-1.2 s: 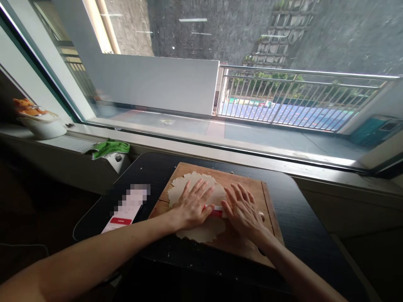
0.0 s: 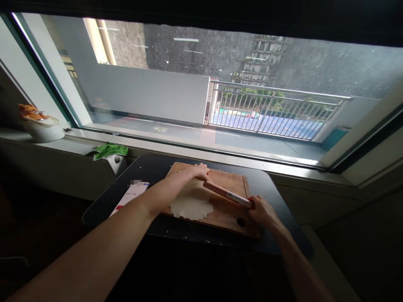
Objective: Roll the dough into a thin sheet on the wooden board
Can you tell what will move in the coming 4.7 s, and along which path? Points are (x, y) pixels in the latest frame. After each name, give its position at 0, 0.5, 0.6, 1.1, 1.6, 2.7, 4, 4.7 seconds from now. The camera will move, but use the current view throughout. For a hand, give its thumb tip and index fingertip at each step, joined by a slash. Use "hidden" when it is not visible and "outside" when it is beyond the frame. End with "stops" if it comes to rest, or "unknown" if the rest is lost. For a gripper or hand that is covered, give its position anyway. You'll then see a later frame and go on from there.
wooden rolling pin with red label: (229, 195) (235, 192) (235, 193) (236, 189) (236, 195) (232, 189) (196, 183) (196, 182)
right hand: (254, 208)/(248, 204) (257, 212)/(251, 207) (257, 212)/(251, 207) (257, 211)/(252, 206) (234, 194)/(234, 191) (239, 178)/(237, 181) (204, 167)/(207, 163) (205, 170)/(207, 165)

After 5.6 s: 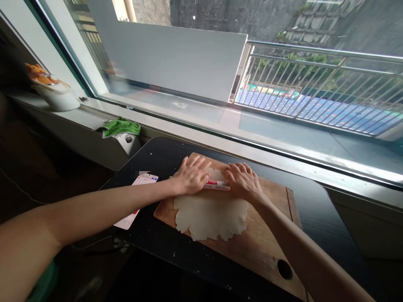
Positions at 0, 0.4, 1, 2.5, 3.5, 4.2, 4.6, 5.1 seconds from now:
wooden rolling pin with red label: (218, 185) (217, 186) (219, 184) (219, 177) (218, 174) (219, 199) (270, 192) (274, 192)
pale sheet of dough: (210, 208) (210, 208) (210, 208) (210, 208) (210, 208) (210, 208) (210, 198) (210, 197)
left hand: (207, 172)/(210, 161) (206, 166)/(208, 157) (208, 176)/(211, 164) (210, 165)/(209, 155) (210, 156)/(207, 149) (197, 182)/(202, 182) (199, 168)/(194, 167) (205, 177)/(201, 173)
right hand: (226, 168)/(228, 162) (226, 167)/(228, 162) (234, 170)/(233, 165) (228, 166)/(229, 159) (228, 164)/(230, 159) (233, 212)/(230, 203) (288, 219)/(287, 216) (285, 219)/(287, 216)

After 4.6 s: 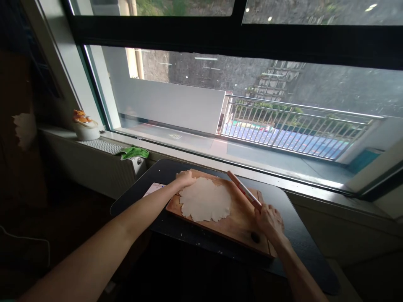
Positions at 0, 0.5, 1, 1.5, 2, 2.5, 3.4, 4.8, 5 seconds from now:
wooden rolling pin with red label: (246, 192) (248, 192) (248, 192) (237, 191) (219, 194) (217, 188) (219, 186) (219, 184) (219, 188)
pale sheet of dough: (205, 200) (205, 200) (207, 191) (206, 204) stops
left hand: (196, 178)/(193, 179) (201, 185)/(198, 183) (198, 183)/(196, 184) (183, 190)/(183, 191) (209, 178)/(209, 176) (210, 173)/(208, 169) (208, 170)/(207, 166) (207, 171)/(207, 166) (209, 178)/(208, 173)
right hand: (257, 208)/(258, 208) (256, 209)/(259, 209) (256, 209)/(258, 209) (249, 208)/(249, 206) (224, 187)/(225, 183) (220, 177)/(222, 174) (222, 171)/(224, 171) (219, 173)/(222, 172) (218, 179)/(219, 179)

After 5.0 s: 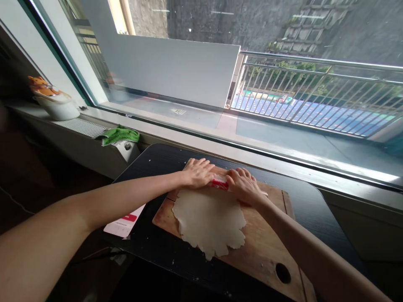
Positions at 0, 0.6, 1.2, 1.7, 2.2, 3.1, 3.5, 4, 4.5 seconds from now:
wooden rolling pin with red label: (228, 185) (229, 183) (227, 175) (228, 176) (226, 174) (227, 177) (228, 192) (224, 199) (225, 196)
left hand: (215, 172)/(214, 164) (214, 168)/(214, 158) (213, 154)/(212, 145) (212, 156)/(212, 147) (211, 149)/(209, 140) (209, 160)/(210, 150) (202, 180)/(204, 168) (207, 182)/(207, 170) (207, 173)/(208, 162)
right hand: (228, 173)/(228, 171) (227, 170)/(229, 160) (227, 159)/(231, 151) (227, 160)/(230, 153) (229, 154)/(233, 149) (225, 165)/(227, 160) (221, 192)/(224, 181) (229, 190)/(229, 183) (231, 180)/(232, 173)

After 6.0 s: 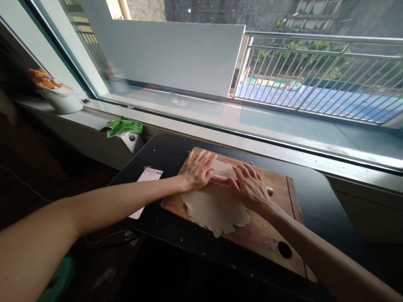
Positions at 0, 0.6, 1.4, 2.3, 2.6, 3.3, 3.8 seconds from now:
wooden rolling pin with red label: (230, 182) (229, 172) (230, 166) (230, 171) (229, 162) (230, 170) (229, 166)
left hand: (212, 167)/(216, 154) (213, 152)/(215, 141) (217, 153)/(223, 144) (216, 158)/(217, 150) (216, 145)/(214, 137) (215, 157)/(216, 148) (213, 153)/(213, 144)
right hand: (228, 174)/(230, 165) (230, 158)/(232, 152) (235, 145)/(239, 143) (230, 162)/(230, 157) (231, 148)/(234, 145) (228, 161)/(227, 158) (226, 158)/(231, 154)

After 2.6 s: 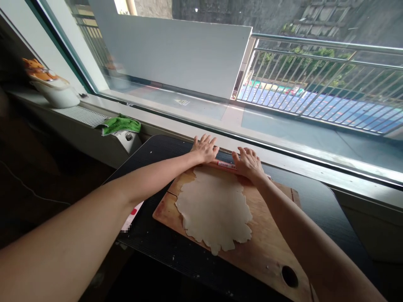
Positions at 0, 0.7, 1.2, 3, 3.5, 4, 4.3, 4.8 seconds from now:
wooden rolling pin with red label: (230, 168) (231, 177) (230, 173) (277, 189) (277, 189) (275, 189) (275, 190) (243, 191)
pale sheet of dough: (213, 207) (213, 207) (213, 207) (214, 204) (213, 197) (225, 208) (223, 213) (211, 211)
left hand: (218, 149)/(216, 140) (215, 162)/(218, 153) (214, 158)/(214, 148) (217, 168)/(214, 166) (207, 168)/(200, 167) (206, 176)/(204, 175) (193, 184)/(192, 181) (186, 159)/(187, 159)
right hand: (234, 154)/(237, 150) (229, 168)/(228, 163) (228, 164)/(233, 160) (289, 210)/(288, 204) (291, 212)/(289, 204) (288, 211)/(288, 205) (288, 212)/(286, 205) (262, 213)/(258, 208)

